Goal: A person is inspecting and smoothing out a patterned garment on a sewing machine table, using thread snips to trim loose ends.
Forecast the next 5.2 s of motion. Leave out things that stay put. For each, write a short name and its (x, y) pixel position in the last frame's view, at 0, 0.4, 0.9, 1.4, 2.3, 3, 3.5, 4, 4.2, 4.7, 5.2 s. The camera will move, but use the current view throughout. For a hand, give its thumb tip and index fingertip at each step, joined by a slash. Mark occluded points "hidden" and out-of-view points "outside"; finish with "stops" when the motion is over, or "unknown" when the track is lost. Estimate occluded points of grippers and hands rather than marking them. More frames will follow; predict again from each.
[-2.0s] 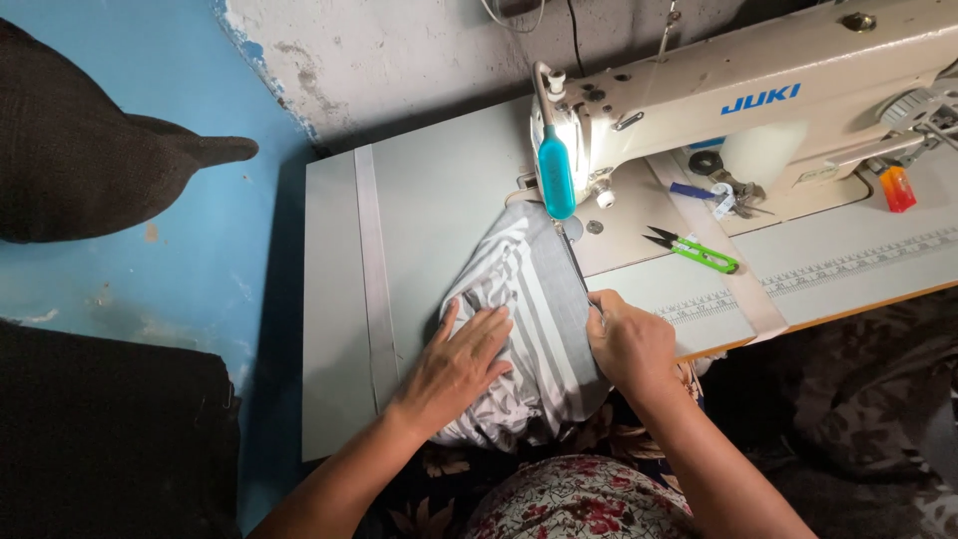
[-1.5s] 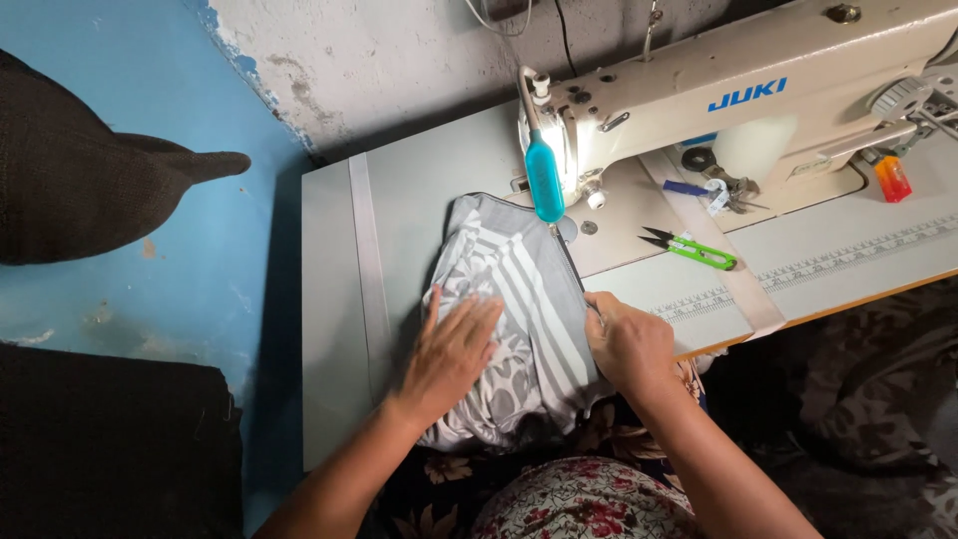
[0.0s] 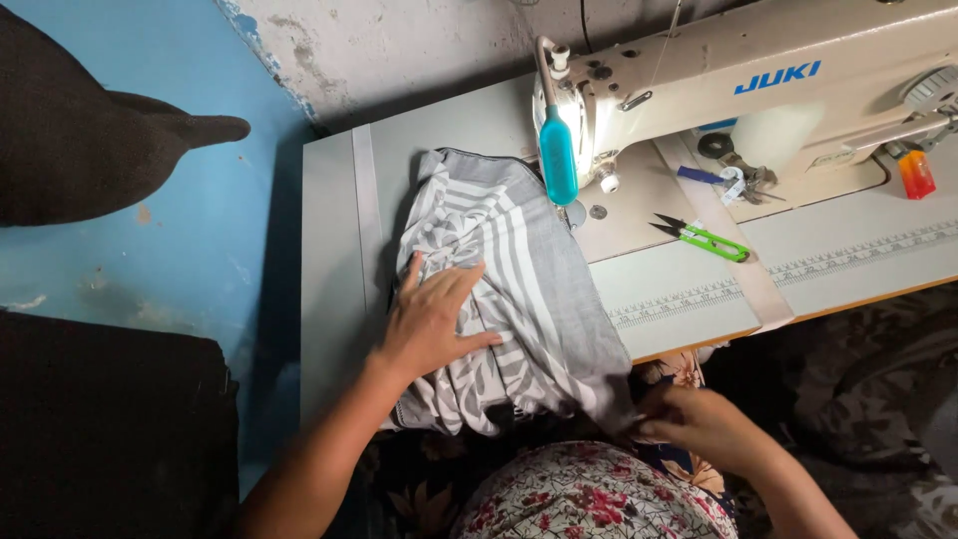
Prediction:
grey and white patterned garment: (500, 296) (499, 296) (494, 296) (497, 294) (496, 294) (495, 294) (493, 294) (491, 294) (487, 294) stops
left hand: (504, 341)/(483, 267) (500, 344)/(491, 278) (522, 382)/(507, 311) (501, 320)/(488, 265) (520, 338)/(491, 267) (500, 317)/(478, 254) (472, 279)/(465, 248) (502, 325)/(497, 272) (472, 306)/(475, 263) (461, 300)/(476, 264) (457, 302)/(485, 277)
right hand: (644, 430)/(637, 417) (582, 274)/(597, 274) (597, 305)/(599, 293) (599, 302)/(598, 291) (599, 302)/(597, 292) (597, 303)/(596, 295) (593, 302)/(598, 294) (601, 267)/(595, 272) (656, 390)/(635, 376) (638, 386)/(626, 386) (591, 296)/(602, 286)

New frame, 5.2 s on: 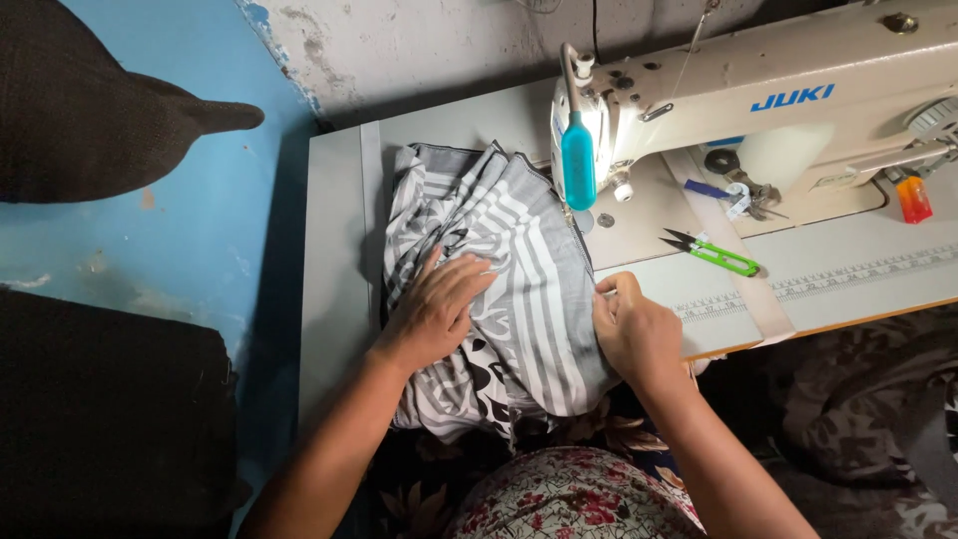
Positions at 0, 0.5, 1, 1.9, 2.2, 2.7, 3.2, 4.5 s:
left hand: (464, 303)/(495, 279) (484, 324)/(497, 290) (460, 296)/(489, 274) (442, 235)/(464, 208) (483, 269)/(499, 246) (531, 329)/(521, 274) (520, 323)/(516, 272) (531, 375)/(524, 320)
right hand: (598, 303)/(609, 294) (600, 316)/(605, 304) (605, 314)/(601, 300) (606, 320)/(604, 309) (600, 345)/(606, 333) (607, 356)/(606, 341) (620, 382)/(604, 379) (633, 440)/(660, 452)

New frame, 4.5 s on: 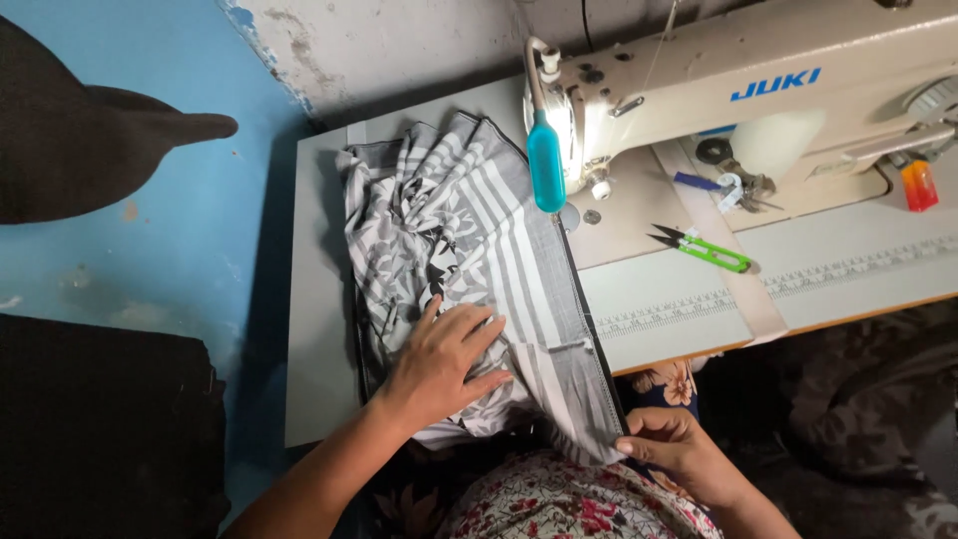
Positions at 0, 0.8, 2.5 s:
left hand: (510, 376)/(504, 321) (492, 319)/(490, 265) (458, 213)/(452, 181)
right hand: (618, 440)/(645, 453) (619, 429)/(635, 443) (603, 415)/(631, 432)

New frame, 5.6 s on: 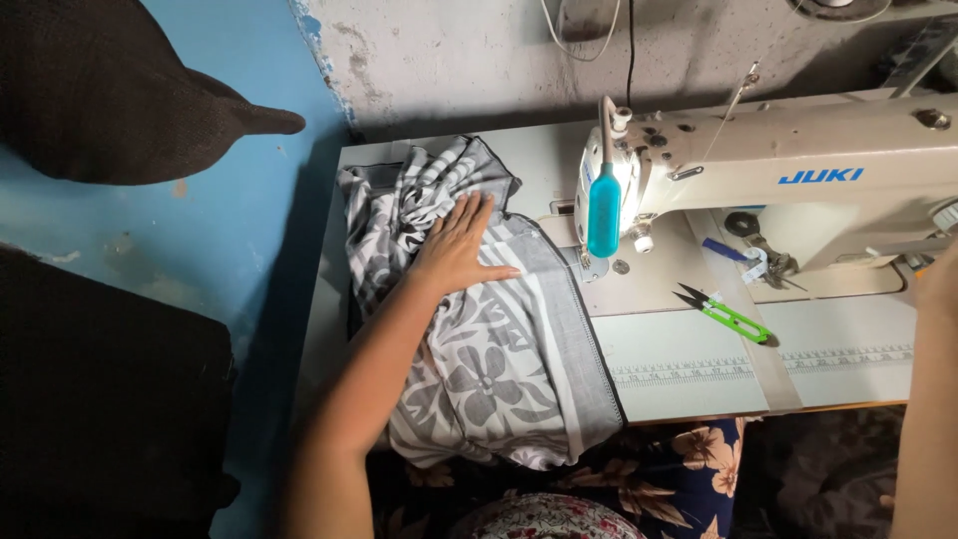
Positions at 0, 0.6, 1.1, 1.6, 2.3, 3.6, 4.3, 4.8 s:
grey and white patterned garment: (476, 307) (412, 324) (411, 328) (412, 318) (423, 320) stops
left hand: (521, 274)/(491, 197) (484, 372)/(471, 260) (504, 331)/(513, 280) (505, 277)/(508, 243) (528, 286)/(534, 250) (531, 295)/(535, 257) (557, 378)/(565, 296) (559, 380)/(559, 272)

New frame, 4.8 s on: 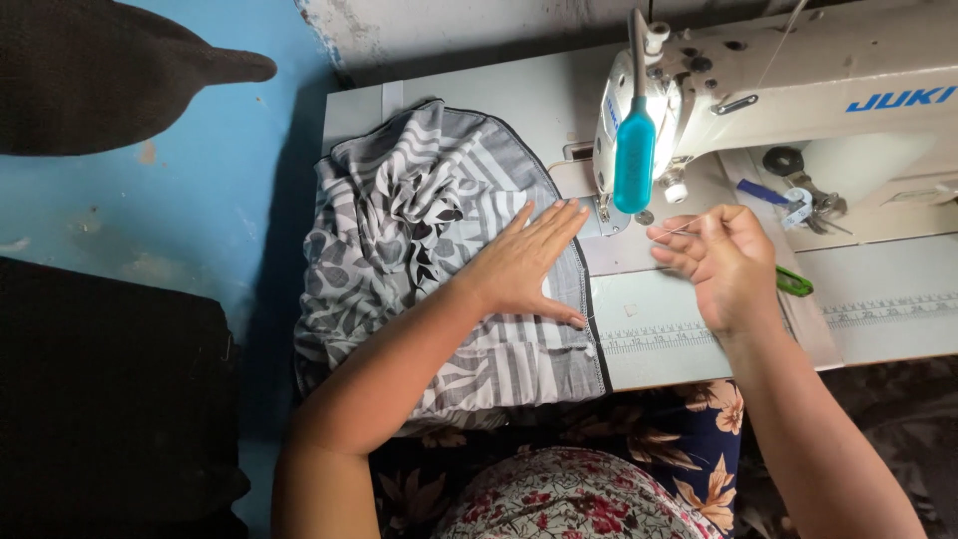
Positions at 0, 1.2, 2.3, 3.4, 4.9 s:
grey and white patterned garment: (445, 266) (439, 270) (466, 269) (481, 264) (456, 258)
left hand: (591, 330)/(587, 213) (554, 227)/(541, 238) (557, 236)/(570, 205) (501, 382)/(518, 343) (678, 411)/(683, 405)
right hand: (713, 216)/(705, 222) (583, 278)/(589, 265) (608, 287)/(607, 274) (678, 272)/(644, 262) (630, 270)/(617, 270)

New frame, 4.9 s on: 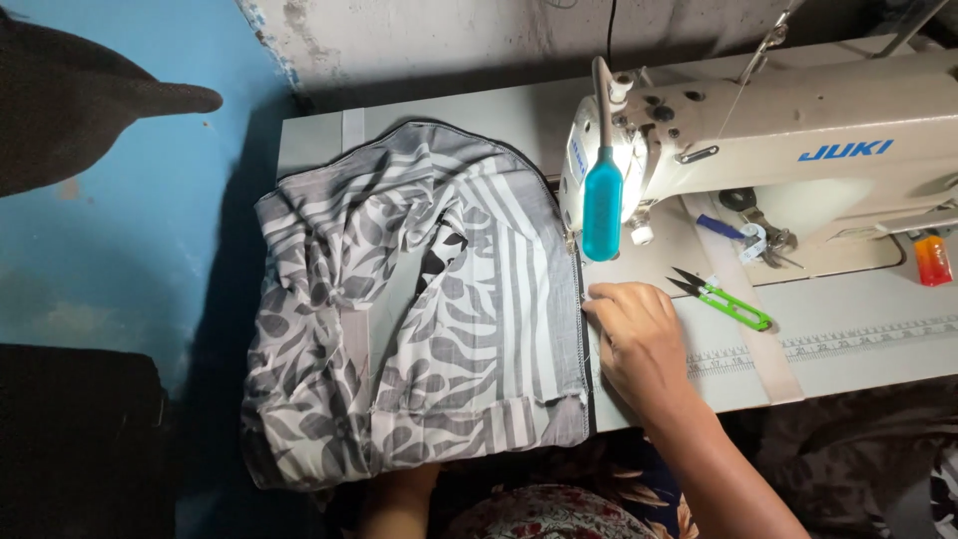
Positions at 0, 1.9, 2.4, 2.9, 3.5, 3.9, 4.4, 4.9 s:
grey and white patterned garment: (419, 307) (463, 292) (471, 353) stops
metal bobbin case: hidden hidden (575, 457) (601, 429) (591, 419) (596, 413) (629, 418) (637, 414)
small metal bobbin: hidden hidden hidden hidden hidden (566, 409) (558, 400) (603, 442)
right hand: (598, 309)/(586, 309) (601, 312)/(590, 312) (598, 370)/(581, 384) (592, 431)/(589, 414) (589, 423)/(586, 397) (590, 423)/(591, 396) (628, 432)/(628, 403) (636, 429)/(635, 395)

